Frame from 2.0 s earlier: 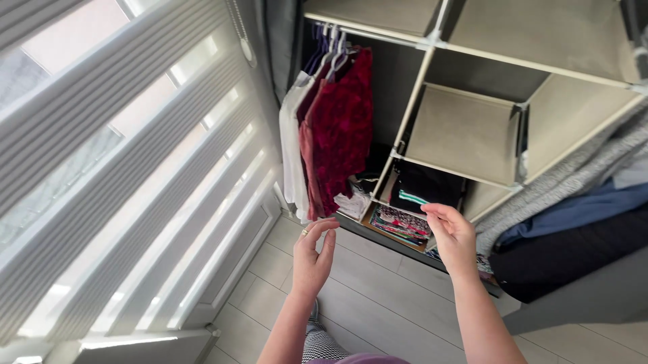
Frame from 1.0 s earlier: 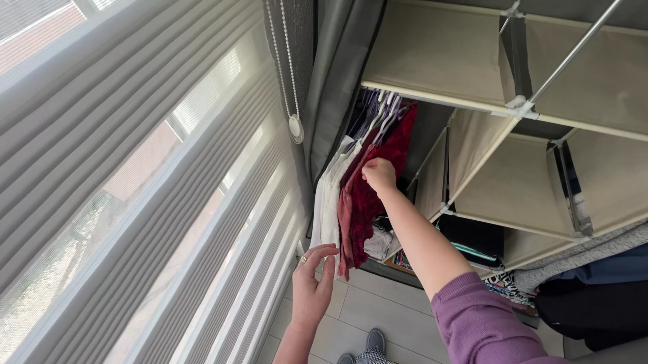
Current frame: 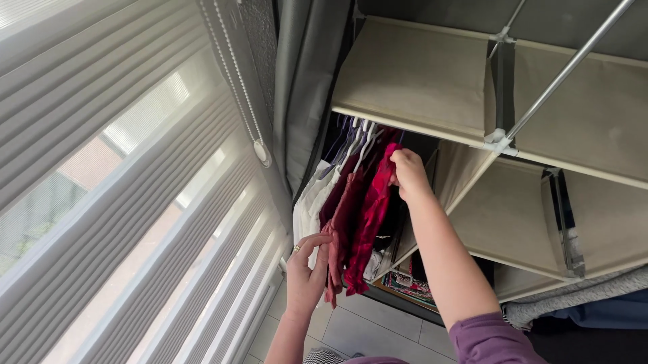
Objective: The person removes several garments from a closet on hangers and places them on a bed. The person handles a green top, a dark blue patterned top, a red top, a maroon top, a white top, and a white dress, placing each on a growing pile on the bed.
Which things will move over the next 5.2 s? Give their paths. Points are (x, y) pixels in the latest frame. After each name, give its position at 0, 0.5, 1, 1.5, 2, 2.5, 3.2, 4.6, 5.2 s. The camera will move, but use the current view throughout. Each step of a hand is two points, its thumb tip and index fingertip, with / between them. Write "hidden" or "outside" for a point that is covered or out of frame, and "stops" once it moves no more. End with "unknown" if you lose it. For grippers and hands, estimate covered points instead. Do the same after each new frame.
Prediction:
red patterned top: (373, 214) (400, 260) (441, 311) (417, 313) (423, 332) outside outside hidden hidden
purple wire hanger: (398, 142) (403, 193) (455, 241) (467, 285) (551, 301) outside hidden hidden hidden
left hand: (325, 244)/(333, 244) (361, 225)/(365, 219) (368, 213)/(377, 208) (362, 239)/(381, 236) (391, 274)/(388, 273) outside outside unknown
right hand: (393, 160)/(392, 162) (423, 248)/(420, 234) (517, 330)/(495, 311) (495, 303)/(511, 343) outside outside outside unknown

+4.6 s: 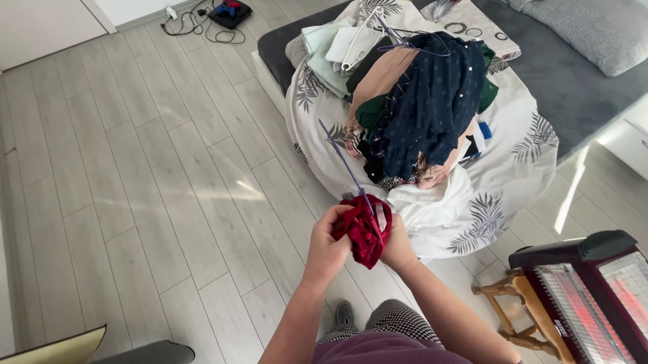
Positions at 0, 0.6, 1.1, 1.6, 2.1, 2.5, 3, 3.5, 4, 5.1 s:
red patterned top: (364, 231) (407, 100) (427, 84) (410, 95) (410, 95) (410, 95) (410, 95) (410, 95) (410, 95) hidden
purple wire hanger: (349, 172) (470, 8) outside (437, 14) (414, 39) (392, 31) (389, 28) (377, 14) hidden hidden
left hand: (358, 229)/(359, 211) (325, 146)/(329, 140) (337, 100)/(341, 97) (339, 93)/(342, 91) (325, 102)/(328, 101) (309, 110)/(313, 109) (286, 135)/(289, 131) (251, 194)/(249, 186) (223, 317)/(185, 319) outside
right hand: (355, 241)/(365, 210) (444, 86)/(450, 71) (474, 29)/(475, 17) (438, 22)/(434, 21) (405, 62)/(406, 62) (400, 57)/(397, 54) (386, 71)/(386, 59) (315, 107)/(308, 95) (251, 219)/(227, 205) outside

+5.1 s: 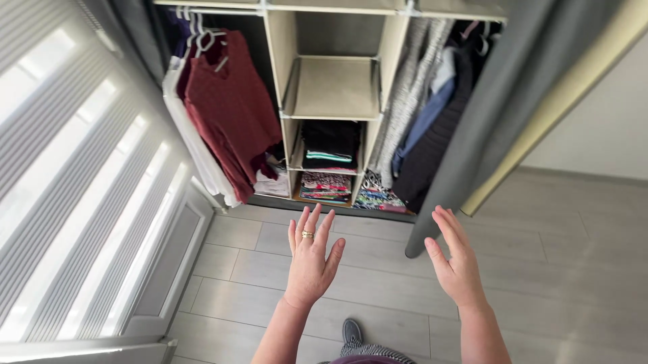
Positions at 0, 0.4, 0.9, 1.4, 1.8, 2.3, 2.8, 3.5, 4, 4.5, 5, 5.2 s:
dusty pink top: (231, 106) (231, 106) (231, 106) (231, 106) (231, 106) (230, 112) (239, 112) (262, 146) (282, 168) (308, 187) (340, 238) (353, 263)
white plastic hanger: (209, 45) (209, 45) (209, 45) (209, 45) (209, 45) (211, 43) (220, 29) (233, 79) (247, 88) (302, 136) (349, 202) (364, 233)
left hand: (341, 240)/(332, 212) (300, 210)/(288, 189) (210, 182)/(197, 163) (166, 152)/(161, 138) (161, 117)/(160, 108) (166, 93)/(169, 89) (167, 80)/(171, 73) (216, 90)/(212, 77) (249, 99)/(248, 83) (263, 114)/(273, 116) (301, 155)/(309, 153) (313, 172)/(321, 172)
right hand: (430, 241)/(433, 214) (377, 188)/(377, 164) (281, 153)/(280, 130) (223, 118)/(222, 108) (202, 86)/(205, 82) (206, 83)/(210, 84) (225, 52)/(225, 53) (253, 121)/(255, 119) (272, 128)/(271, 128) (319, 168)/(324, 177) (366, 237)/(368, 261) (384, 271)/(382, 298)

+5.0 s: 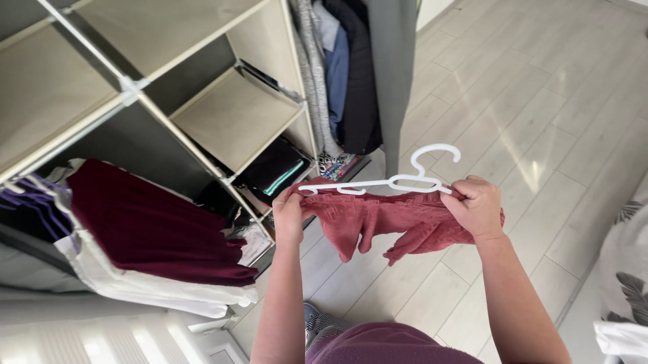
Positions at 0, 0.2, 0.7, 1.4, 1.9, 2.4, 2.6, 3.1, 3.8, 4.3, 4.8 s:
dusty pink top: (390, 220) (422, 226) (492, 254) outside outside outside outside outside outside outside outside
white plastic hanger: (405, 184) (446, 191) (587, 217) outside outside outside outside outside outside outside outside
left hand: (302, 196)/(306, 187) (329, 197)/(333, 190) (415, 201)/(419, 203) outside outside outside outside outside outside outside outside
right hand: (438, 194)/(464, 206) (478, 201)/(502, 217) (602, 240)/(618, 271) outside outside outside outside outside outside outside outside

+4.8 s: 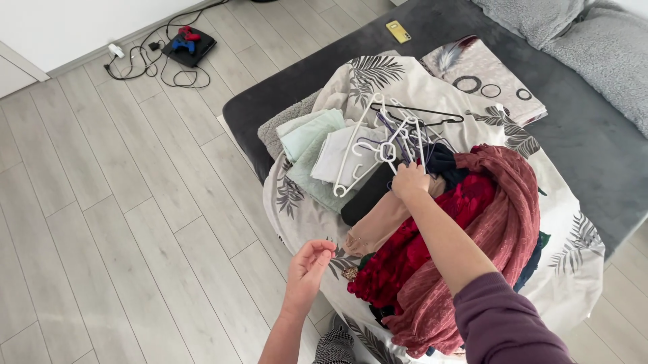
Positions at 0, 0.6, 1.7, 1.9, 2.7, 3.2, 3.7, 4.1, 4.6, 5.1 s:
white plastic hanger: (400, 147) (403, 154) (432, 266) (432, 266) hidden hidden hidden hidden hidden hidden
left hand: (327, 252)/(335, 248) (328, 294)/(335, 289) outside outside outside outside unknown
right hand: (398, 176)/(402, 172) (397, 201)/(401, 184) outside outside outside outside unknown

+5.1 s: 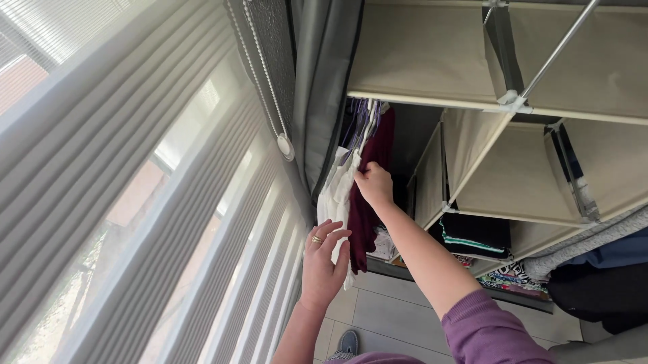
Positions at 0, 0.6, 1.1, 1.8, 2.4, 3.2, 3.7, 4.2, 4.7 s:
maroon top: (367, 197) (387, 190) (406, 237) (467, 347) outside outside outside outside outside
purple wire hanger: (376, 121) (389, 120) (418, 178) (527, 316) outside hidden hidden hidden hidden
left hand: (344, 243)/(350, 235) (338, 226)/(345, 220) (371, 223)/(377, 216) (426, 246)/(443, 246) outside outside outside outside unknown
right hand: (360, 173)/(366, 176) (399, 136)/(400, 139) (429, 228)/(422, 219) outside outside outside unknown

